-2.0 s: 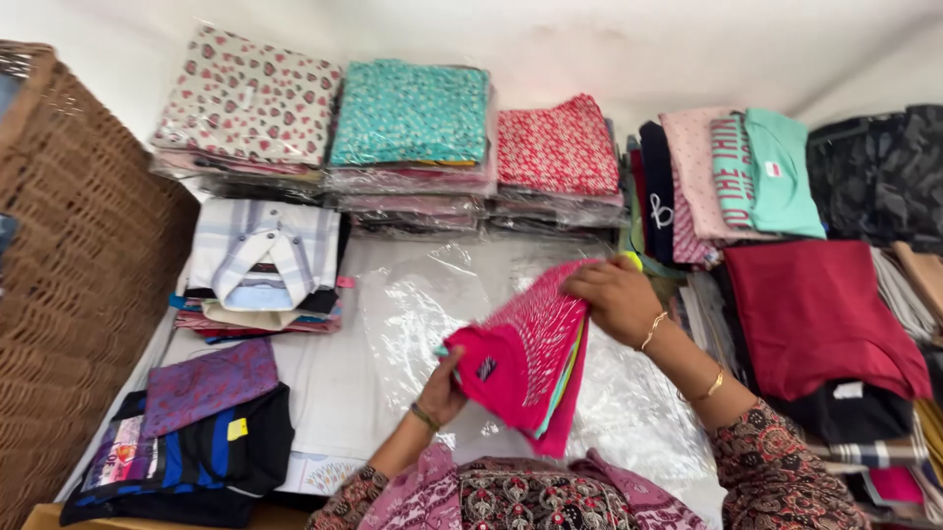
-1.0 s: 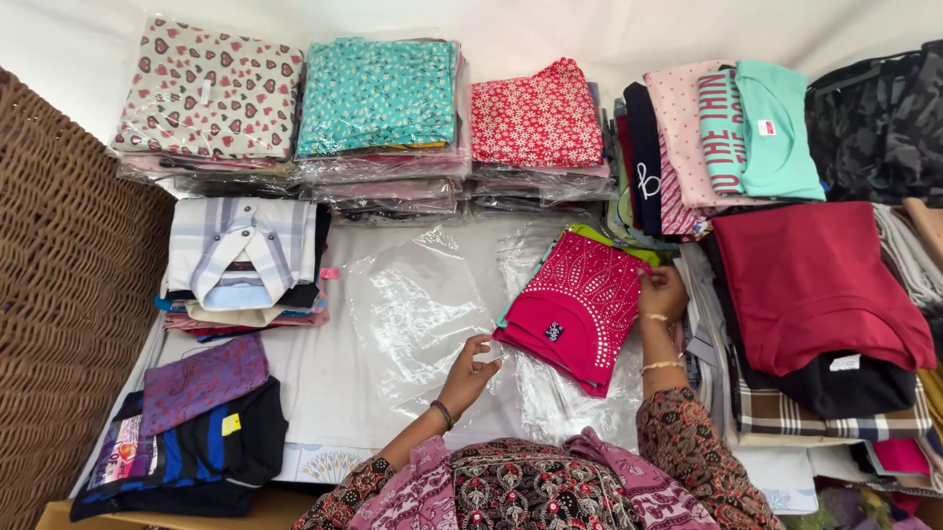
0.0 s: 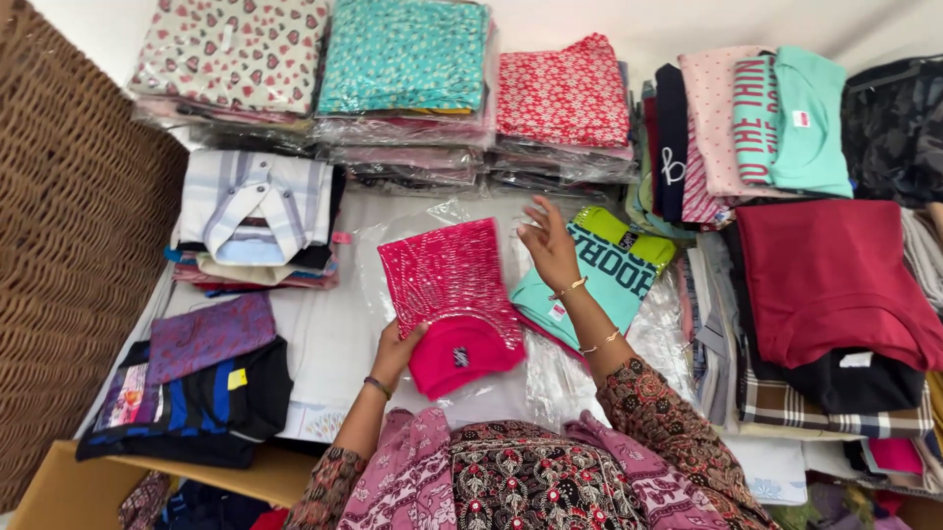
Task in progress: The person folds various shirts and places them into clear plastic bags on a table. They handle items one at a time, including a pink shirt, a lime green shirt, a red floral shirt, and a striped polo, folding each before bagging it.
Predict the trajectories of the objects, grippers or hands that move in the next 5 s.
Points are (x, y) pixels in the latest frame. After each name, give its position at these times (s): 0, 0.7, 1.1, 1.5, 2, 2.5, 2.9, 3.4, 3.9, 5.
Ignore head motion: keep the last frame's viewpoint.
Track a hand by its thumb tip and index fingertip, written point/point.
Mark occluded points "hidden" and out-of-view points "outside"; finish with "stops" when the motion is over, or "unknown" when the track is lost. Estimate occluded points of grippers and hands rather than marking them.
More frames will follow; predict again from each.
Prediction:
pink rhinestone shirt: (449, 305) (432, 313) (432, 313) (432, 313) (432, 313) (432, 313) (432, 313) (432, 313) (432, 313) (387, 324)
mint green lettered T-shirt: (592, 287) (601, 282) (554, 270) (379, 325) (253, 334) (256, 342) stops
lime green rhinestone shirt: (626, 238) (626, 238) (626, 238) (626, 238) (626, 238) (604, 263) (591, 276) (480, 361) (434, 319) (426, 301)
left hand: (427, 327)/(431, 322) (413, 357)/(403, 359) (440, 330)/(465, 314) (362, 344)/(366, 326) (267, 373)/(217, 381) (416, 319)/(393, 294) (554, 364)/(518, 275) (470, 363)/(477, 331) (416, 334)/(407, 319) (479, 385)/(462, 343)
right hand: (522, 236)/(537, 206) (596, 279)/(588, 281) (568, 319)/(563, 308) (484, 381)/(466, 355) (552, 322)/(558, 300) (590, 295)/(592, 286) (604, 269)/(605, 244) (513, 356)/(505, 306) (473, 318)/(478, 292) (432, 342)/(449, 317)

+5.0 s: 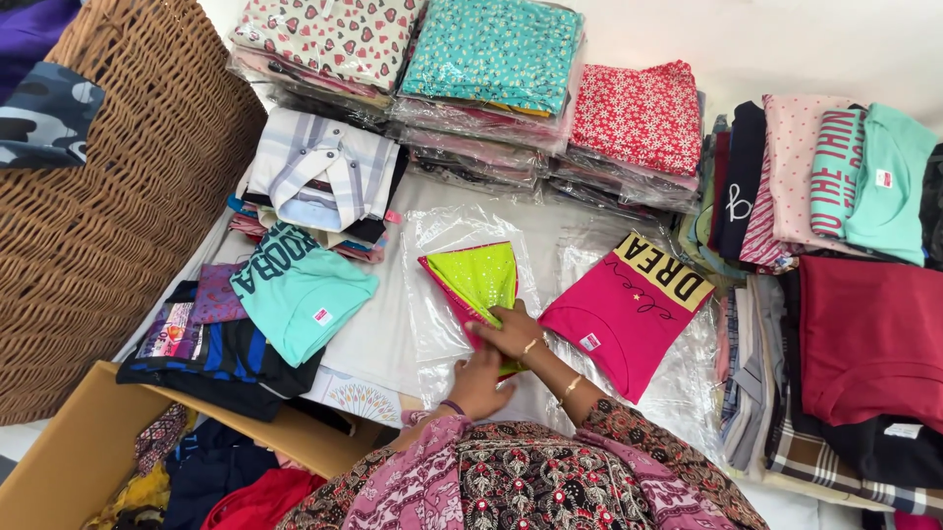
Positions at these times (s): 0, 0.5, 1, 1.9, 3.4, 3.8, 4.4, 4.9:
pink rhinestone shirt: (449, 299) (497, 301) (582, 342) (688, 430) hidden hidden hidden hidden
lime green rhinestone shirt: (480, 287) (519, 269) (608, 303) (684, 358) (536, 381) (503, 314) (500, 294) (502, 299)
clear plastic bag: (457, 243) (457, 243) (477, 304) (486, 319) (495, 311) (499, 293) (501, 305) (503, 309)
left hand: (510, 382)/(502, 337) (467, 380)/(470, 364) (467, 341)/(467, 330) (421, 358)/(370, 340) (531, 354)/(538, 338) (551, 383)/(570, 365) (489, 354)/(477, 327) (468, 341)/(450, 319)
right hand: (473, 329)/(493, 310) (536, 324)/(537, 313) (603, 365)/(616, 351) (670, 423)/(682, 410) (564, 431)/(557, 418) (546, 374)/(544, 363) (504, 371)/(503, 336) (509, 383)/(495, 349)

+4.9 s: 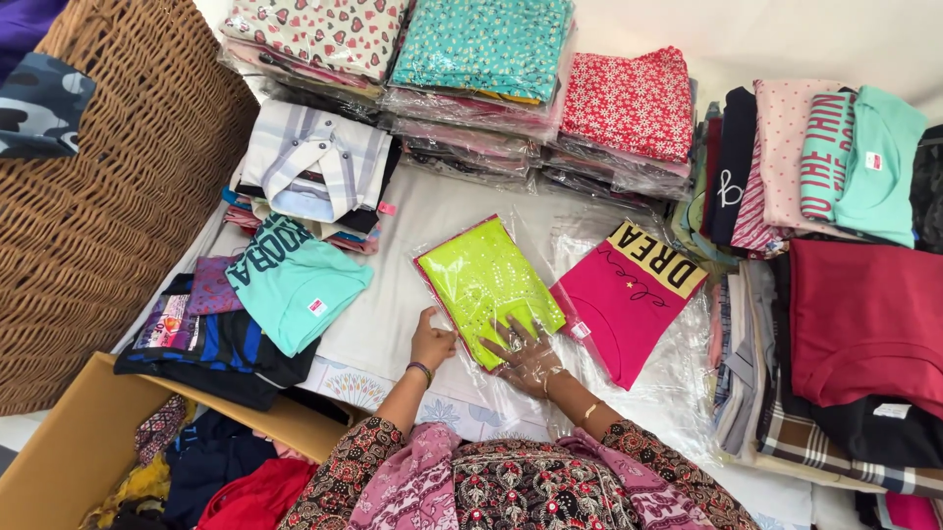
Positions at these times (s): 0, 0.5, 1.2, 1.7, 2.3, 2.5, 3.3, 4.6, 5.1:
lime green rhinestone shirt: (488, 289) (486, 283) (482, 290) (482, 292) (485, 267) (471, 279) (464, 291) stops
clear plastic bag: (491, 299) (490, 298) (487, 312) (486, 314) (484, 275) (475, 284) (468, 291) stops
left hand: (457, 331)/(440, 310) (451, 372)/(470, 327) (452, 357)/(443, 352) (446, 370)/(447, 366) (428, 301)/(424, 301) (417, 327)/(419, 330) (449, 328)/(433, 296) (464, 276)/(450, 242) (460, 278)/(441, 244)
right hand: (496, 372)/(482, 338) (526, 371)/(529, 337) (570, 334)/(573, 333) (559, 347)/(559, 346) (566, 293)/(565, 280) (554, 317)/(549, 313) (501, 333)/(504, 306) (470, 260)/(480, 226) (485, 264)/(507, 231)

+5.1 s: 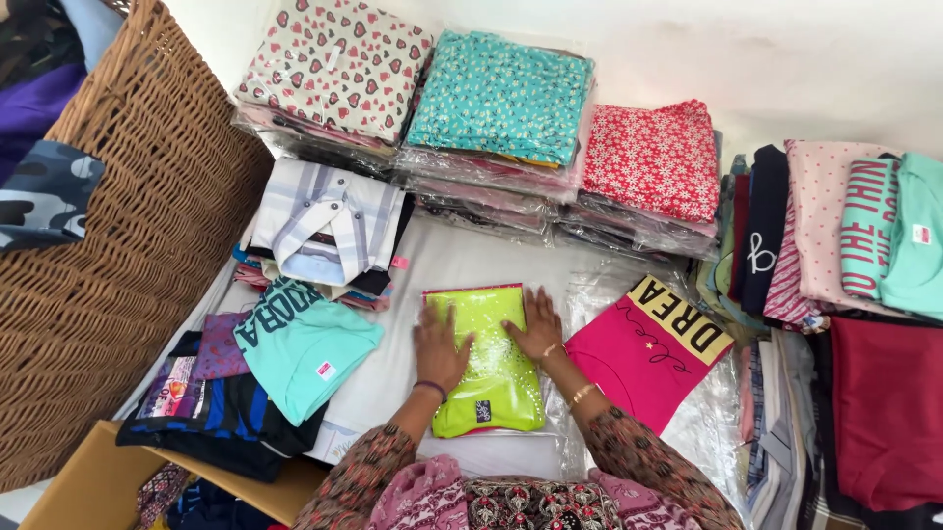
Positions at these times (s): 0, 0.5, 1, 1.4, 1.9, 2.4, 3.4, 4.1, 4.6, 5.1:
lime green rhinestone shirt: (483, 359) (483, 359) (489, 378) (496, 420) (494, 232) (495, 78) (498, 85) stops
clear plastic bag: (486, 359) (486, 359) (492, 377) (499, 419) (497, 235) (495, 81) (498, 88) stops
left hand: (479, 339)/(459, 303) (428, 417)/(416, 416) (463, 454)/(458, 445) (384, 420)/(436, 410) (399, 269)/(394, 232) (417, 111)/(409, 96) outside/(669, 514) (615, 432)/(606, 374) (584, 454)/(610, 406) (579, 447)/(612, 406)
right hand: (504, 322)/(526, 287) (538, 450)/(521, 463) (514, 414)/(509, 423) (516, 414)/(513, 392) (571, 242)/(562, 222) (565, 88)/(579, 71) (667, 404)/(698, 390) (671, 434)/(709, 409) (689, 441)/(702, 398) (824, 443)/(816, 429)

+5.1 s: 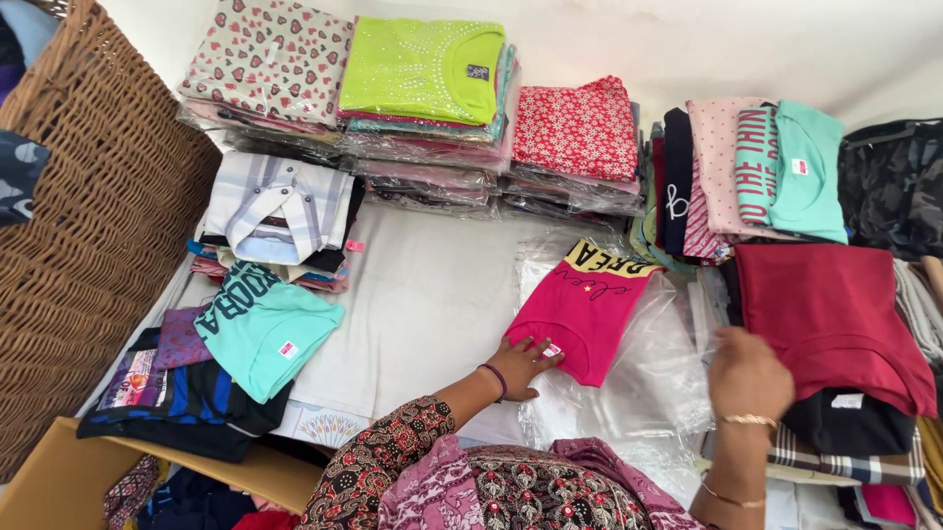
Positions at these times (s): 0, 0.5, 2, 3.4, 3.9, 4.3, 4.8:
pink DREAM T-shirt: (582, 308) (582, 308) (569, 310) (449, 300) (448, 294) (450, 292) (413, 299)
clear plastic bag: (656, 361) (621, 281) (432, 327) (439, 372) stops
red floral garment: (575, 130) (575, 130) (575, 130) (575, 130) (569, 107) (593, 108) (508, 252)
left hand: (535, 397)/(562, 356) (499, 309)/(536, 318) (391, 353)/(347, 328) (412, 328)/(408, 326) (420, 313)/(421, 310) (425, 308)/(428, 308) (408, 302)/(405, 281)
right hand: (733, 347)/(726, 337) (659, 289)/(670, 298) (593, 327)/(605, 320) (551, 217)/(559, 206) (594, 128)/(591, 135) (627, 95)/(634, 82) (546, 220)/(537, 207)

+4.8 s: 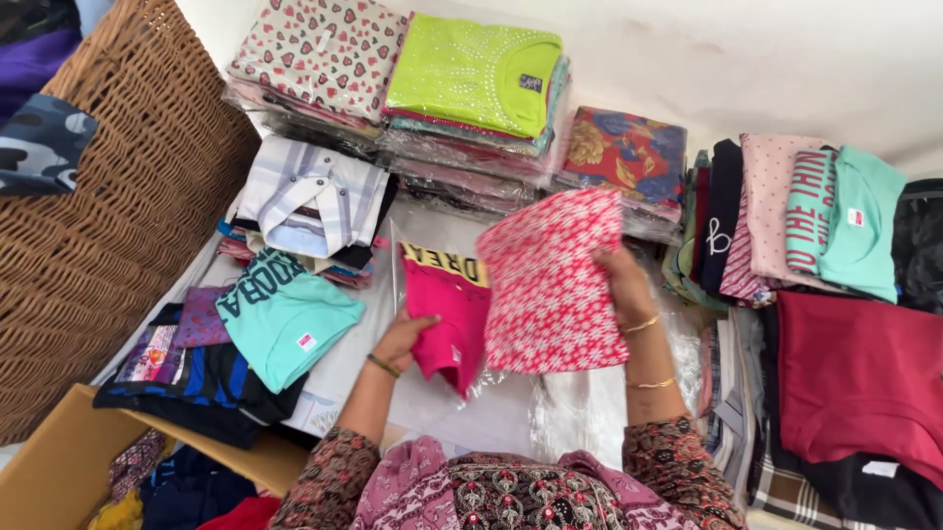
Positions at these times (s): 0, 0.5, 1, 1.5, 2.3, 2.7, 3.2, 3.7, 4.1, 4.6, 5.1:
pink DREAM T-shirt: (445, 314) (439, 314) (504, 315) (504, 313) (415, 300) (487, 320) (472, 318) stops
red floral garment: (553, 283) (511, 315) (439, 289) (441, 289) (615, 266) (716, 290) (558, 351) (559, 351) (623, 356) (545, 347) (417, 311)
left hand: (440, 317)/(439, 294) (438, 310)/(433, 267) (473, 349)/(459, 309) (485, 334)/(480, 320) (421, 301)/(414, 261) (450, 343)/(445, 305) (507, 341)/(506, 342) (531, 342)/(520, 324) (601, 349)/(586, 319) (516, 325)/(524, 321) (404, 312)/(392, 283)
right hand: (595, 253)/(586, 238) (554, 299)/(543, 295) (552, 300)/(539, 302) (556, 296)/(535, 303) (654, 253)/(648, 232) (776, 280)/(773, 252) (619, 313)/(614, 296) (590, 354)/(602, 324) (580, 349)/(596, 319) (542, 333)/(564, 304) (499, 318)/(522, 291)

